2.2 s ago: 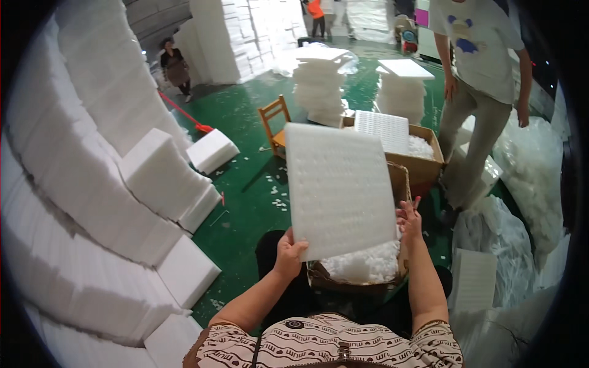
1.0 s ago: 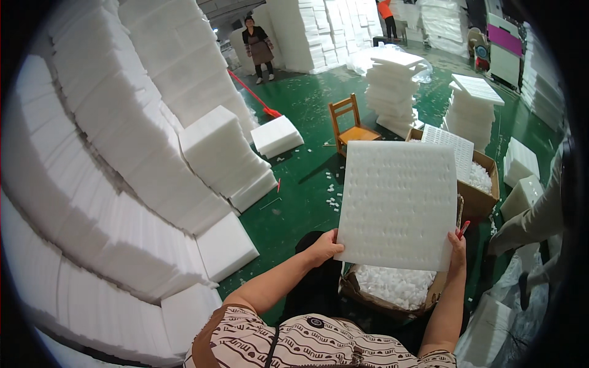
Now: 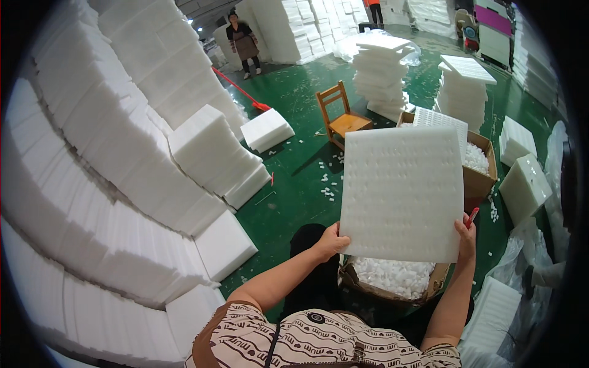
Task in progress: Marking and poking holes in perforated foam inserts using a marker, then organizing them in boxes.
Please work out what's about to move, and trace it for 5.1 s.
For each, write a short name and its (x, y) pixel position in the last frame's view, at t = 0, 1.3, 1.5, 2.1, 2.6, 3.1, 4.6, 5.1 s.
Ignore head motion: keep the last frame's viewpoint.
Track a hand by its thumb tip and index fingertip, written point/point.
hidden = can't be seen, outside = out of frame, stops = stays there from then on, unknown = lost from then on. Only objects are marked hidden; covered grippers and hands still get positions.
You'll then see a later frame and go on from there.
white perforated foam sheet: (403, 193) (418, 209) (418, 209) (416, 206) (426, 192) (427, 196) (424, 199) (422, 203)
red pen: (472, 217) (463, 225) (463, 226) (463, 223) (471, 210) (473, 212) (470, 216) (467, 222)
left hand: (347, 241)/(353, 226) (367, 231)/(366, 232) (367, 232)/(366, 234) (368, 228)/(367, 231) (378, 214)/(382, 213) (378, 216)/(378, 212) (377, 224)/(379, 216) (375, 222)/(380, 219)
right hand: (458, 224)/(454, 211) (456, 231)/(453, 230) (456, 232)/(454, 232) (457, 231)/(455, 233) (462, 220)/(461, 222) (464, 222)/(462, 224) stops

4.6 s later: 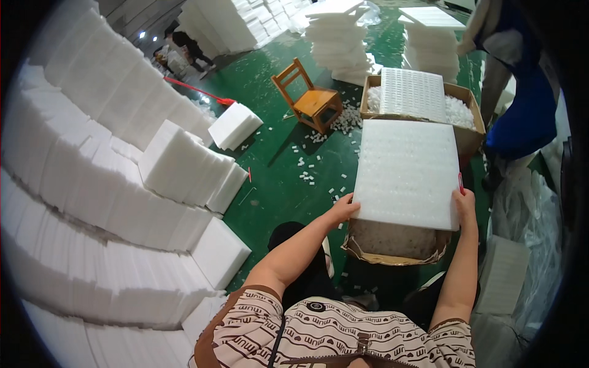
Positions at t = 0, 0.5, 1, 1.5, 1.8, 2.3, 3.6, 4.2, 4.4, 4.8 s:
white perforated foam sheet: (407, 173) (405, 178) (407, 177) (406, 178) (399, 204) (410, 181) (410, 209) (403, 218) (406, 217) (406, 226)
red pen: (461, 184) (459, 190) (461, 190) (459, 187) (447, 214) (475, 199) (434, 235) (439, 240) (437, 240) (437, 245)
worn cardboard box of foam scraps: (397, 236) (397, 236) (397, 236) (395, 239) (381, 265) (375, 267) stops
left hand: (359, 208)/(361, 198) (357, 208)/(363, 202) (354, 200)/(364, 201) (356, 215)/(357, 213) (339, 242)/(336, 241) (345, 212)/(352, 206) (369, 217)/(374, 220) (361, 219)/(366, 218) (368, 216)/(370, 215) (370, 221)/(371, 223)
right hand: (456, 198)/(455, 198) (456, 196)/(455, 195) (454, 197)/(453, 199) (455, 198)/(454, 201) (444, 221)/(446, 227) (460, 206)/(457, 209) (460, 220)/(431, 223) (434, 222)/(420, 244) (433, 222)/(422, 245) (419, 239)/(418, 250)

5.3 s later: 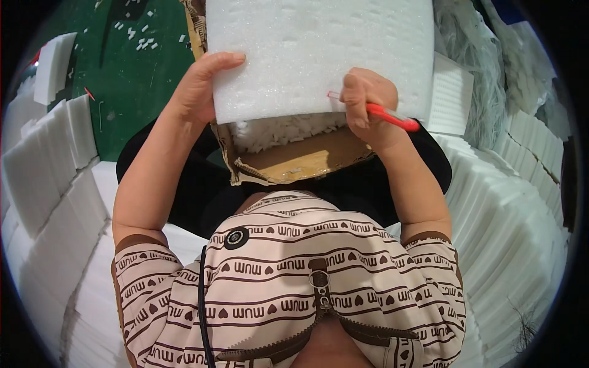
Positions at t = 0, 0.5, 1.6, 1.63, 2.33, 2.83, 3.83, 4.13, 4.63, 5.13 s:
white perforated foam sheet: (320, 51) (326, 49) (328, 35) (328, 34) (336, 36) (333, 36) (335, 38) (340, 10) (352, 10) (364, 6)
red pen: (375, 110) (353, 107) (389, 96) (394, 93) (352, 103) (385, 96) (419, 77) (366, 98) (369, 84) (372, 51)
left hand: (244, 59)/(251, 54) (252, 61)/(261, 58) (262, 57)/(267, 52) (262, 57)/(267, 51) (277, 61)/(279, 52) (268, 59)/(270, 50) (263, 54)/(264, 49) (268, 65)/(278, 58) (272, 55)/(294, 56) (269, 45)/(276, 42)
right hand: (346, 73)/(356, 100) (326, 76)/(340, 97) (342, 79)/(346, 98) (348, 78)/(353, 96) (323, 66)/(330, 90) (367, 56)/(367, 87) (387, 48)/(383, 79) (349, 67)/(356, 87) (355, 65)/(356, 77) (361, 45)/(361, 60)

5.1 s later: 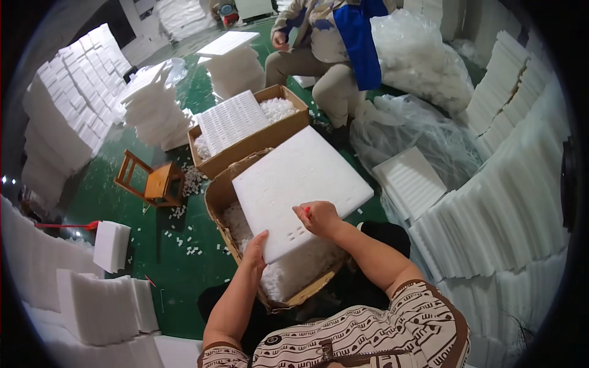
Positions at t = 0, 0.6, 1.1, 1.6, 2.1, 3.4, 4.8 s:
white perforated foam sheet: (300, 189) (295, 193) (295, 195) (295, 194) (289, 201) (301, 196) (300, 198)
red pen: (307, 212) (310, 238) (315, 258) (321, 258) outside outside (454, 279)
left hand: (267, 236)/(272, 234) (272, 235)/(278, 232) (274, 237)/(281, 235) (276, 225)/(278, 223) (271, 233)/(274, 230) (275, 238)/(277, 238) (266, 236)/(268, 234)
right hand: (300, 213)/(307, 219) (295, 244)/(304, 248) (298, 261)/(306, 266) (304, 251)/(306, 261) (239, 364)/(199, 354) (469, 337)/(483, 335) outside

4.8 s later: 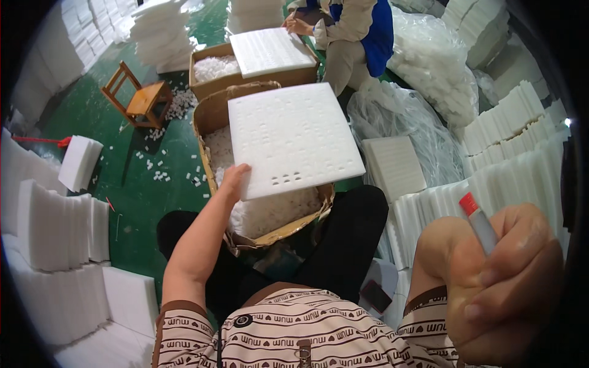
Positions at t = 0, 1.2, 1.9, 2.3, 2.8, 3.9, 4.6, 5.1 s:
white perforated foam sheet: (293, 138) (285, 141) (286, 139) (295, 135) (290, 136) (287, 150) (282, 142) (290, 144)
red pen: (480, 224) (456, 351) (388, 135) (544, 199) hidden (314, 153) (298, 165) (294, 181)
left hand: (246, 167)/(248, 167) (239, 164)/(242, 161) (244, 165)/(250, 166) (248, 164)/(254, 163) (247, 169)/(251, 168) (253, 161)/(258, 168) (254, 155)/(257, 160) (258, 154)/(260, 160)
right hand: (469, 345)/(482, 349) (502, 356)/outside (362, 116)/(323, 89) (543, 188)/(533, 65) unknown

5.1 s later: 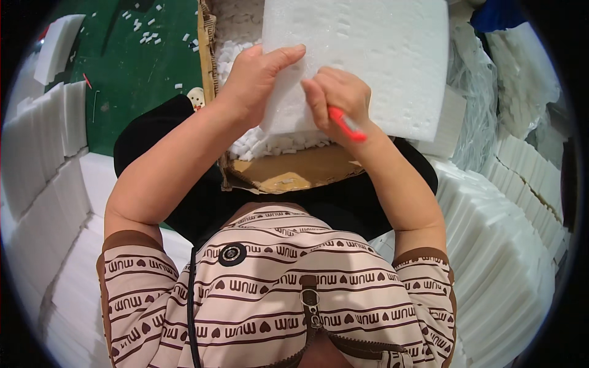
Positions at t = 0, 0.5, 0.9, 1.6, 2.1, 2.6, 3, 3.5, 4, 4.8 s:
white perforated foam sheet: (359, 55) (348, 50) (356, 53) (359, 54) (347, 50) (351, 48) (350, 44) (350, 38) (348, 38) (358, 49)
red pen: (342, 121) (374, 91) (361, 109) (346, 122) (380, 98) (371, 104) (358, 92) (374, 85) (380, 85) (343, 119)
right hand: (319, 74)/(327, 95) (341, 73)/(338, 87) (336, 80)/(335, 95) (324, 72)/(329, 100) (354, 67)/(351, 95) (335, 73)/(337, 97) (329, 66)/(334, 93) (333, 63)/(333, 88) (341, 63)/(345, 83) (317, 90)/(323, 105)

